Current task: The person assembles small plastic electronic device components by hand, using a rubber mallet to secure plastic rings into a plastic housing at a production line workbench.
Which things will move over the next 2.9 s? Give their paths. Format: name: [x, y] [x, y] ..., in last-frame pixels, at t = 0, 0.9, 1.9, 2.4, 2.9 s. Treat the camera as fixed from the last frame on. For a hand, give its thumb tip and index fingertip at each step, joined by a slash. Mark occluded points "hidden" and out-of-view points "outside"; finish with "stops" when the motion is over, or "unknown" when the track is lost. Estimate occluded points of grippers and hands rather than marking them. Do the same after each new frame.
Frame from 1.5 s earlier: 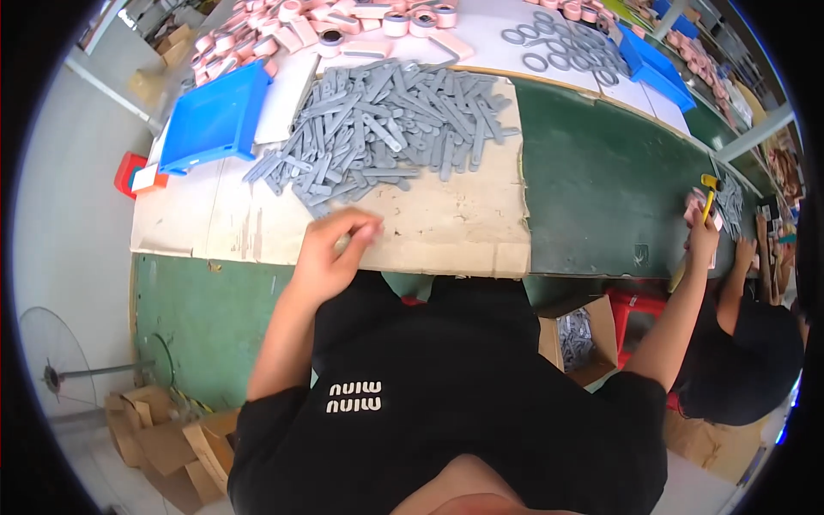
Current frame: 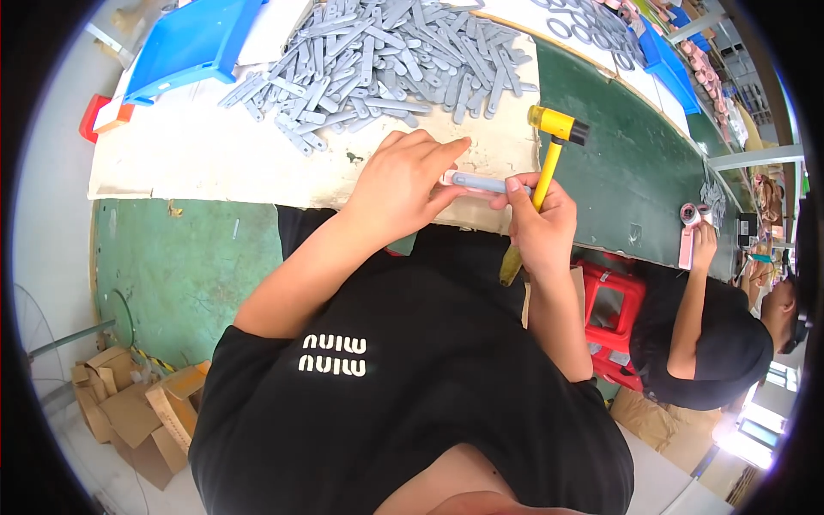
yellow rubber mallet: [551, 157] [508, 151] [523, 200] [531, 200] [539, 205]
gray plastic strip: [479, 183] [479, 181] [479, 181] [484, 180] [461, 158]
left hand: [455, 194]/[467, 146] [459, 191]/[463, 175] [450, 186]/[461, 178] [448, 186]/[464, 172] [438, 187]/[467, 171]
right hand: [512, 179]/[509, 183] [492, 176]/[496, 175] [536, 238]/[542, 198] [552, 236]/[558, 197] [538, 238]/[546, 199]

